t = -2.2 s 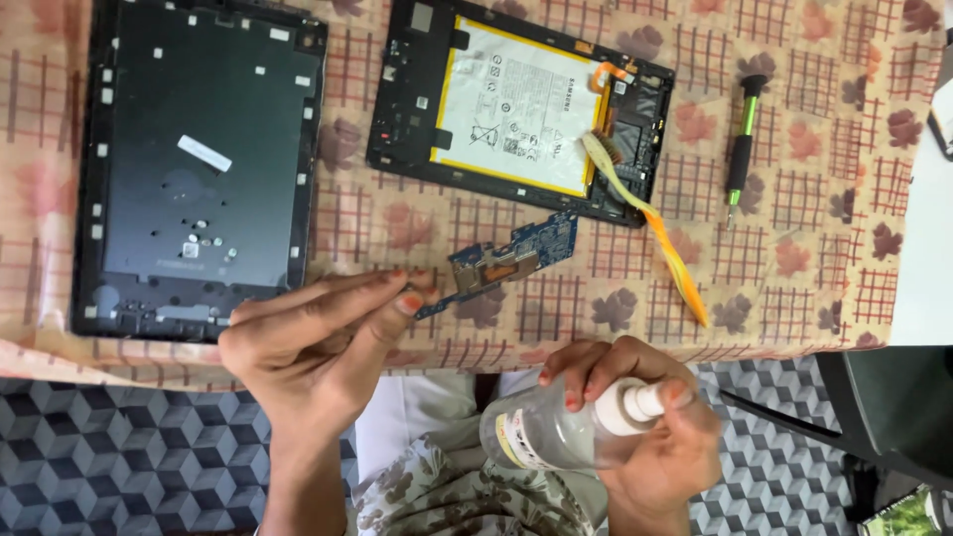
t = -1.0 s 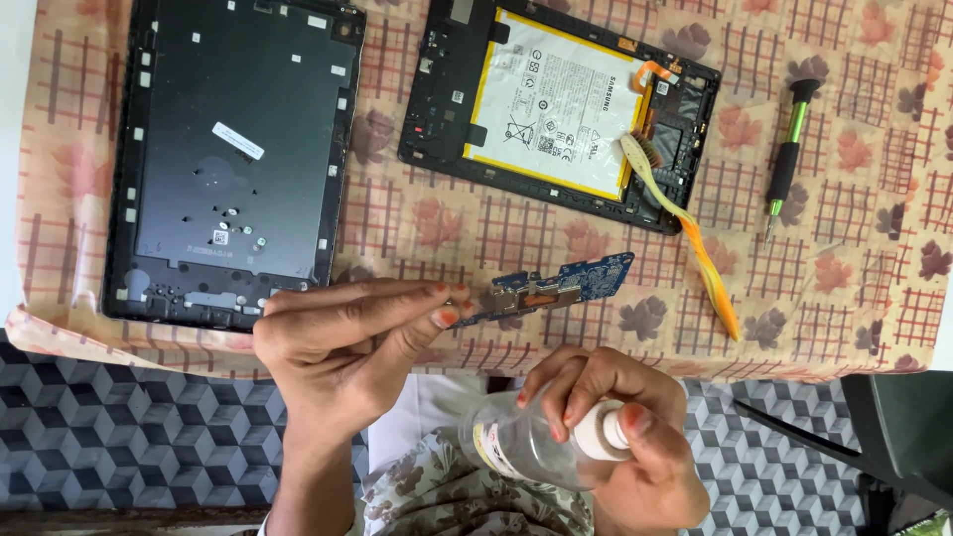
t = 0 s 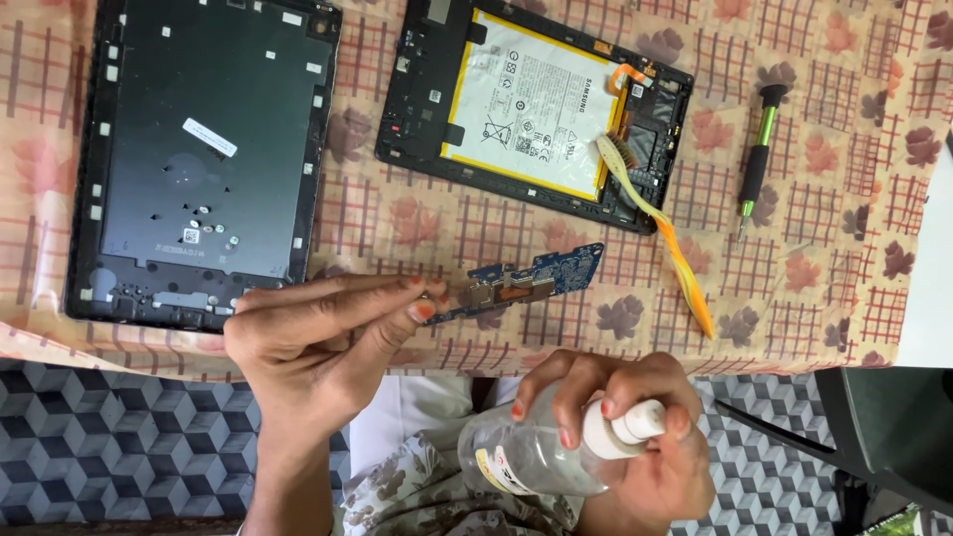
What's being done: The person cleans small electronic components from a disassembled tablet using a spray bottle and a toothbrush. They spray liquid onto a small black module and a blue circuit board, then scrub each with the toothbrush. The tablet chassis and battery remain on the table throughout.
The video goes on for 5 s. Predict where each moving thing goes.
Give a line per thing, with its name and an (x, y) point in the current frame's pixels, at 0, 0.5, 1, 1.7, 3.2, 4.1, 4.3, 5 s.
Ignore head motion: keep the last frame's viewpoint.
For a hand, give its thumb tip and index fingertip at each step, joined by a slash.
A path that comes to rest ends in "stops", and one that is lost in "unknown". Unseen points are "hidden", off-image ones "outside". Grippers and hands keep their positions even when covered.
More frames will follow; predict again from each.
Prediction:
blue circuit board: (515, 287) (512, 290) (519, 295) (519, 290) (499, 287) (517, 277) (518, 271) (519, 260)
clear spray bottle: (543, 444) (546, 425) (527, 436) (540, 411) (923, 172) (823, 161) stops
yellow and orange toothbrush: (666, 229) (666, 229) (666, 229) (666, 229) (666, 229) (686, 225) (698, 244) (547, 346)
left hand: (410, 296)/(409, 278) (405, 299)/(404, 284) (410, 305)/(409, 291) (415, 298)/(411, 284) (423, 290)/(426, 251) (436, 272)/(441, 233) (440, 268)/(444, 227) (441, 261)/(443, 223)
right hand: (685, 416)/(610, 420) (616, 407)/(648, 366) (619, 426)/(627, 365) (655, 386)/(641, 341) (833, 281)/(891, 258) (675, 273)/(713, 254) (696, 276)/(712, 244) (566, 385)/(550, 330)

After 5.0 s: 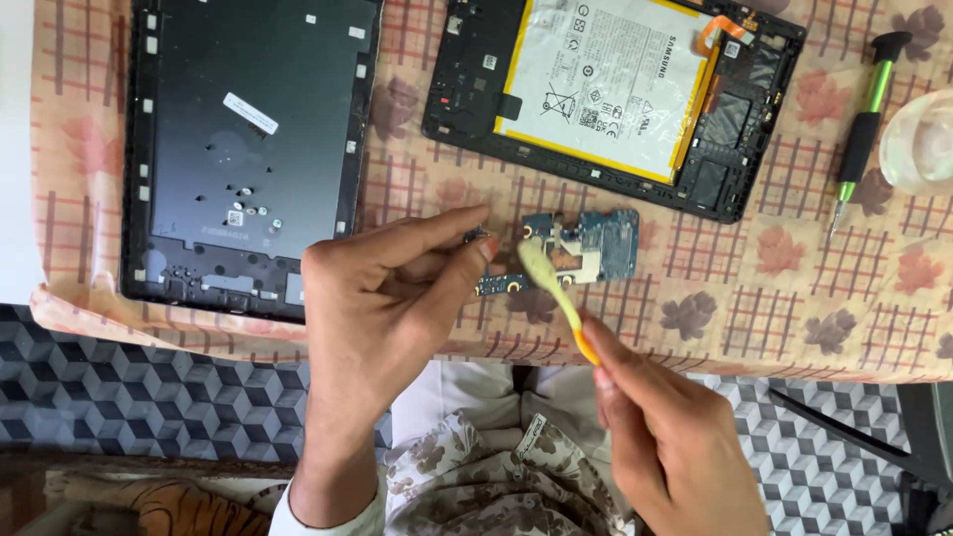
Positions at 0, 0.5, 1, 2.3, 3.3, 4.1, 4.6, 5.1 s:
blue circuit board: (558, 253) (561, 250) (568, 240) (560, 249) (575, 236) (578, 252) stops
clear spray bottle: (920, 143) (920, 143) (920, 143) (920, 143) (920, 143) (647, 453) (663, 422) (640, 477)
yellow and orange toothbrush: (584, 339) (585, 312) (661, 311) (644, 279) outside stops
left hand: (471, 249)/(476, 208) (473, 245)/(478, 204) (536, 267)/(513, 189) (530, 272)/(531, 205) (523, 264)/(517, 206) outside/(920, 509) outside/(878, 463) outside/(931, 510)
right hand: (600, 384)/(588, 325) (606, 359)/(598, 302) (688, 327)/(696, 300) (678, 307)/(664, 275) outside (738, 524)/(736, 402) (707, 476)/(754, 409) outside/(729, 431)

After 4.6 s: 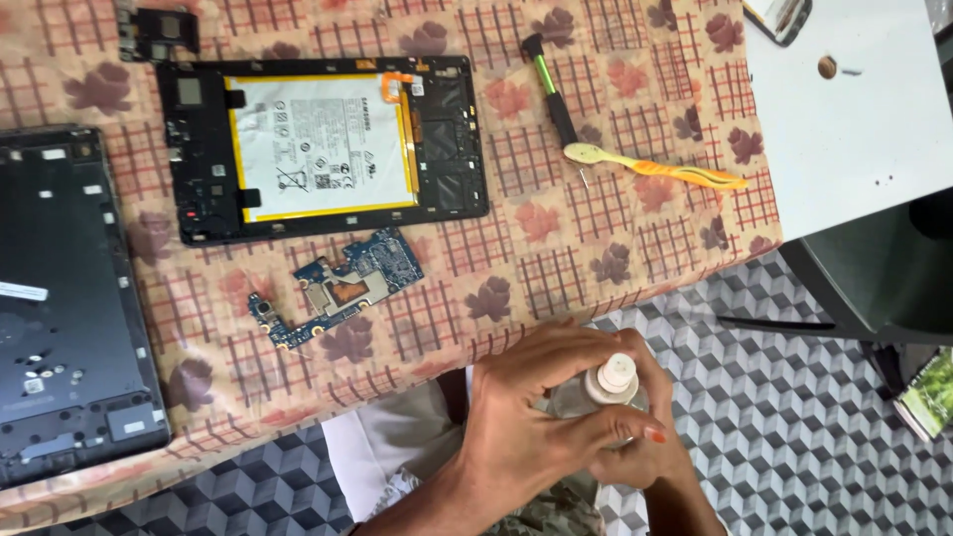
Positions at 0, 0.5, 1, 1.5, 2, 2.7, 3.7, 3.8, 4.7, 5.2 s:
blue circuit board: (341, 290) (341, 290) (341, 290) (341, 290) (341, 290) (341, 290) (382, 346) (285, 332) (332, 312) (345, 284)
clear spray bottle: (593, 409) (595, 471) (610, 455) (632, 427) (709, 411) (666, 395) hidden hidden (509, 394) (519, 384)
left hand: (647, 427)/(626, 349) (641, 436)/(656, 362) (672, 427)/(666, 366) (687, 367)/(709, 334) (769, 409)/(781, 379) (715, 387)/(735, 355) (309, 387)/(288, 363) (216, 409)/(197, 395) (237, 321)/(245, 278) (251, 301)/(257, 265)
right hand: (577, 435)/(587, 357) (642, 496)/(563, 387) (651, 474)/(614, 356) (679, 438)/(666, 332) (720, 481)/(715, 344) (651, 456)/(766, 342) (375, 425)/(373, 281) unknown

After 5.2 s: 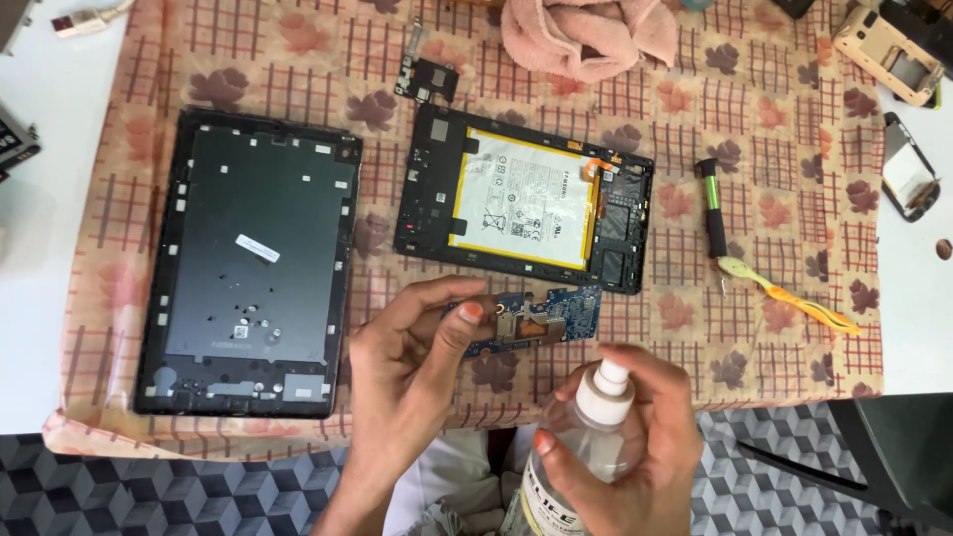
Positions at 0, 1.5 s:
blue circuit board: (529, 320) (543, 336)
clear spray bottle: (578, 462) (752, 446)
right hand: (545, 437)/(604, 352) (784, 485)/outside

